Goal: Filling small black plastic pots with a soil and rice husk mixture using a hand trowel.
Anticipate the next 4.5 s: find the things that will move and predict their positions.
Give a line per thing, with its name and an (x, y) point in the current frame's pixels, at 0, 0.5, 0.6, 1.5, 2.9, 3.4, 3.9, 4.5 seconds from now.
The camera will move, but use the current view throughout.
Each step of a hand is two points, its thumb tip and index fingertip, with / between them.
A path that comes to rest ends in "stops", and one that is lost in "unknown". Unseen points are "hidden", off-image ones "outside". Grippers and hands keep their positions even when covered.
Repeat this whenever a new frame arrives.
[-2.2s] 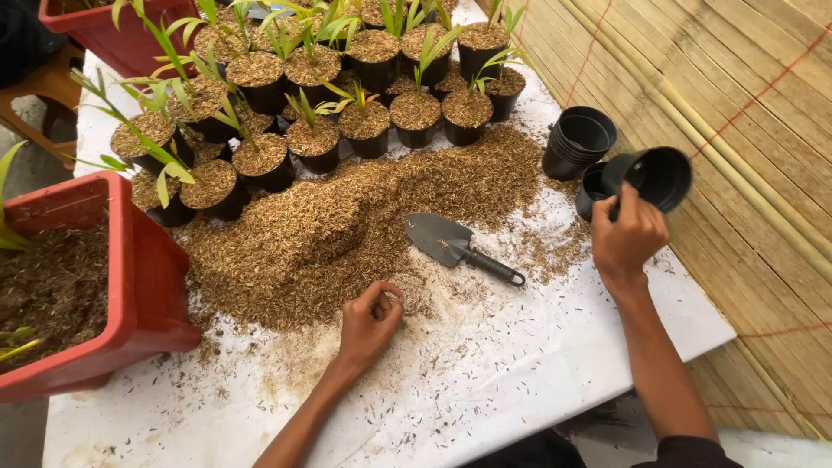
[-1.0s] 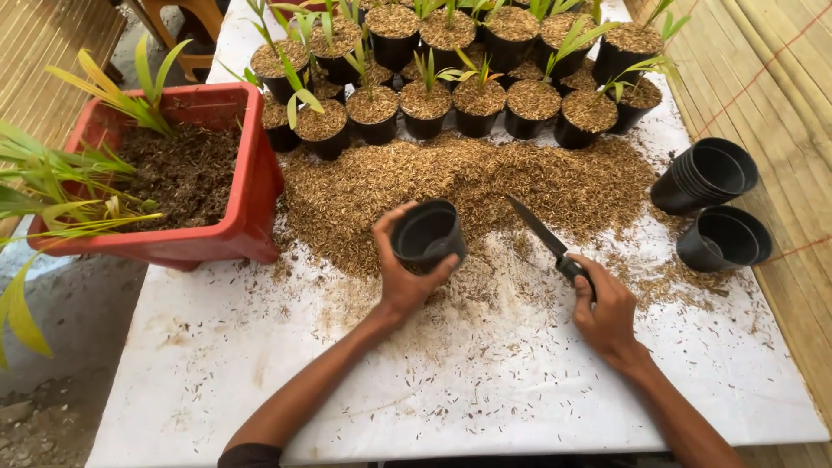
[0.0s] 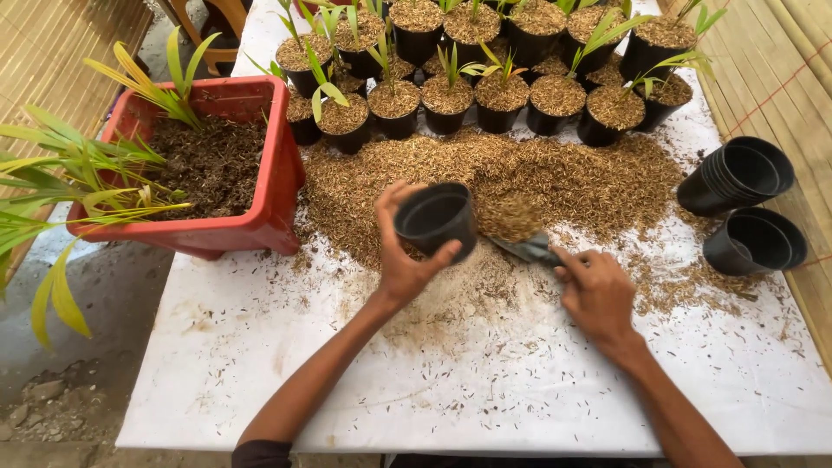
small black plastic pot: (435, 222) (492, 260) (491, 257) (490, 256) (491, 257) (496, 268) (498, 270) (493, 265)
dark hand trowel: (539, 251) (582, 240) (583, 244) (513, 233) (525, 247) (532, 250) (523, 250) (510, 248)
left hand: (464, 250)/(406, 184) (502, 299)/(474, 223) (501, 296)/(473, 222) (500, 294)/(480, 228) (503, 299)/(484, 224) (504, 307)/(491, 231) stops
right hand: (558, 266)/(557, 256) (604, 258)/(601, 239) (609, 262)/(606, 243) (525, 237)/(527, 186) (537, 255)/(533, 236) (550, 259)/(541, 241) (520, 236)/(527, 234) (513, 254)/(513, 244)

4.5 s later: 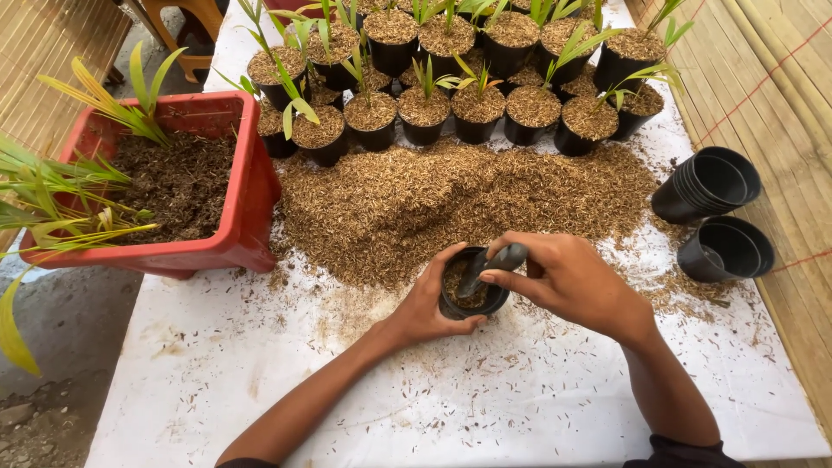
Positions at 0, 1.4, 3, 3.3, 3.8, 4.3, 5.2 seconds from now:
left hand: (486, 327)/(468, 246) (482, 310)/(468, 248) (482, 308)/(465, 249) (482, 308)/(465, 249) (481, 309)/(464, 251) (480, 312)/(463, 253) (489, 316)/(458, 238)
right hand: (489, 275)/(490, 264) (468, 279)/(466, 256) (762, 393)/(783, 409) (803, 401)/(803, 416) unknown

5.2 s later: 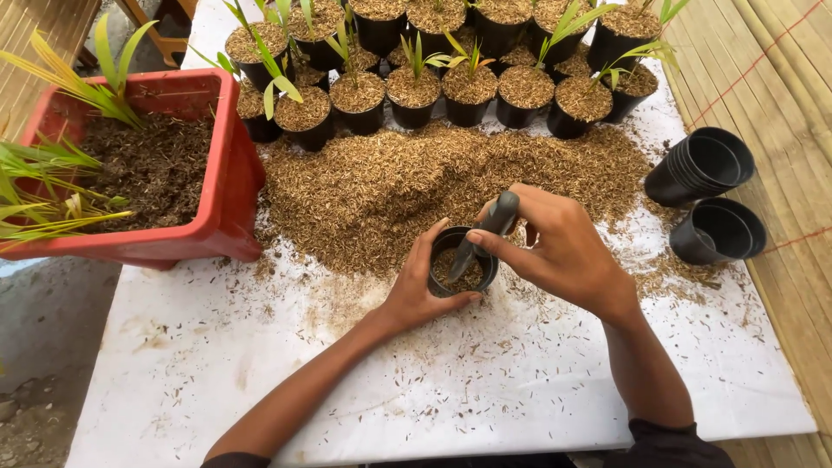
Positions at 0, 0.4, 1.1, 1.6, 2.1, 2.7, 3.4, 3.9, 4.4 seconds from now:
dark hand trowel: (480, 237) (477, 235) (489, 237) (488, 250) (500, 235) (552, 170) (543, 178) (563, 165) (559, 187)
left hand: (480, 302)/(449, 223) (478, 301)/(450, 224) (478, 302)/(452, 225) (478, 310)/(456, 229) (477, 300)/(457, 230) (475, 290)/(452, 222) (475, 292)/(452, 224) (468, 288)/(443, 219) (436, 249)/(419, 218)
right hand: (475, 239)/(480, 222) (471, 236)/(480, 222) (481, 228)/(496, 223) (480, 249)/(497, 248) (485, 230)/(505, 233) (562, 144)/(569, 143) (566, 150)/(589, 133) (599, 139)/(619, 121) (595, 153)/(622, 133)

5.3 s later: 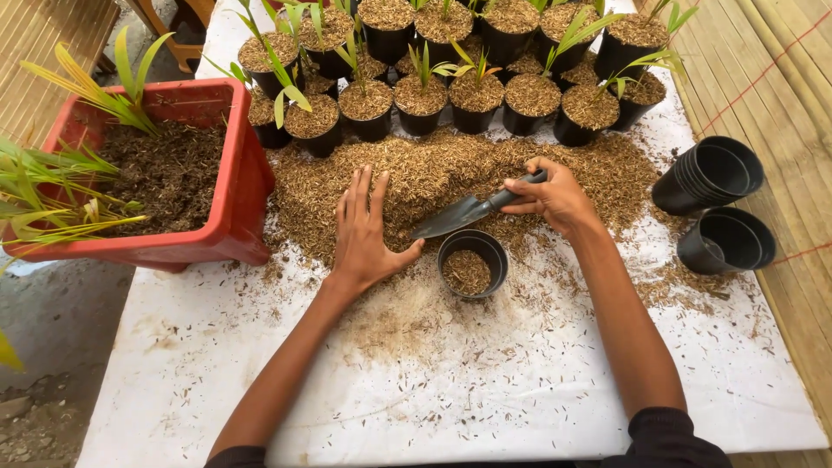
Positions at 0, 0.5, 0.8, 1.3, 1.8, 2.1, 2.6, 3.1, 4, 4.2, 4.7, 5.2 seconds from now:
dark hand trowel: (482, 208) (478, 214) (474, 214) (480, 216) (481, 219) (483, 219) (491, 218) (470, 227) (474, 226) (480, 224) (500, 216) (515, 208)
left hand: (424, 244)/(387, 173) (427, 243)/(386, 170) (425, 235)/(387, 172) (413, 221)/(385, 171) (416, 223)/(386, 172) (420, 225)/(385, 173) (405, 180)/(393, 143) (409, 167)/(414, 149) (430, 201)/(441, 180) (433, 204)/(441, 181) (435, 200)/(439, 172) (434, 201)/(438, 173)
right hand: (508, 183)/(530, 173) (500, 187)/(521, 178) (500, 194)/(521, 184) (501, 218)/(502, 205) (504, 224)/(504, 230) (510, 224)/(510, 229) (518, 223)/(515, 224) (488, 230)/(487, 231) (492, 228)/(486, 227) (497, 225)/(490, 225) (523, 217)/(512, 215) (555, 199)/(545, 196)

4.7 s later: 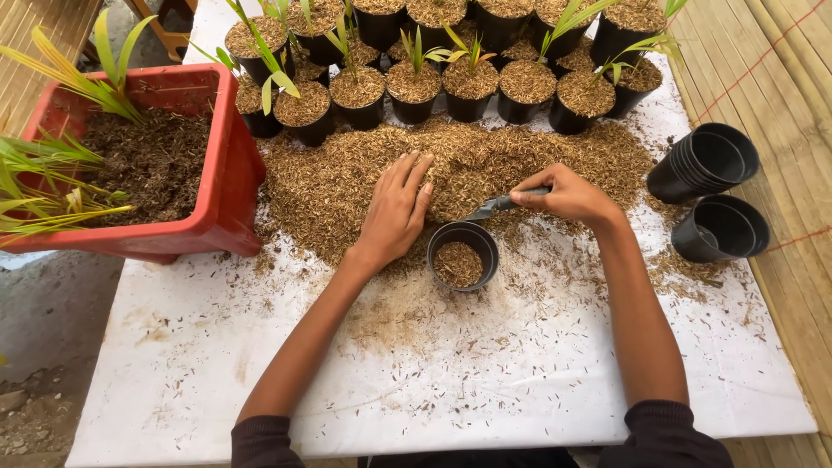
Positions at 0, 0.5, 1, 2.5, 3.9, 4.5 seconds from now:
small black plastic pot: (462, 256) (462, 256) (462, 256) (464, 254) (425, 225) (470, 247)
dark hand trowel: (495, 204) (511, 195) (564, 174) (554, 208) (547, 190) (562, 223)
left hand: (429, 187)/(433, 159) (428, 188)/(433, 159) (431, 189)/(432, 159) (456, 297)/(482, 208) (425, 270)/(437, 183) (464, 289)/(474, 202)
right hand: (518, 204)/(508, 202) (551, 186)/(541, 183) (595, 175)/(586, 176) (582, 198)/(577, 211) (578, 188)/(567, 187) (598, 221)/(583, 213)

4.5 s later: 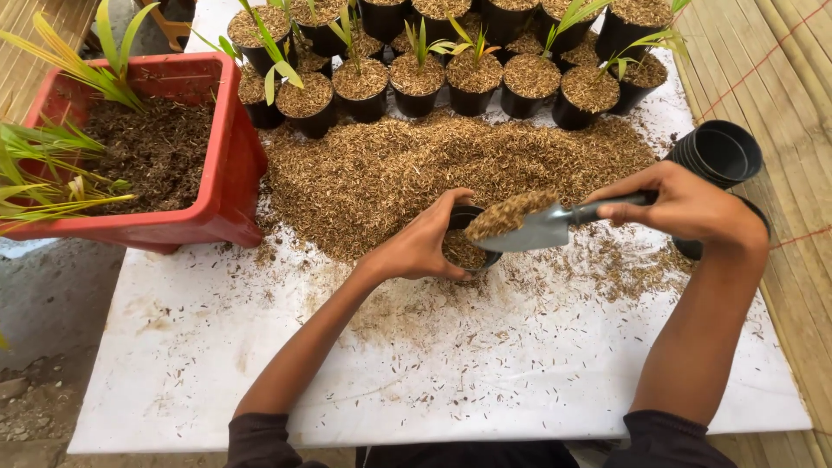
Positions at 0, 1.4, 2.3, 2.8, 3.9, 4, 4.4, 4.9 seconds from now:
dark hand trowel: (562, 218) (490, 212) (485, 222) (486, 220) (485, 218) (473, 233) (483, 243) (480, 242)
left hand: (463, 283)/(474, 197) (458, 300)/(474, 220) (459, 299)/(477, 221) (457, 299)/(477, 220) (466, 300)/(475, 213) (468, 303)/(479, 217) stops
right hand: (598, 217)/(583, 208) (490, 206)/(493, 189) (497, 211)/(498, 187) (497, 211)/(498, 185) (492, 219)/(497, 196) (480, 241)/(479, 217) (489, 257)/(486, 238) (479, 257)/(484, 245)

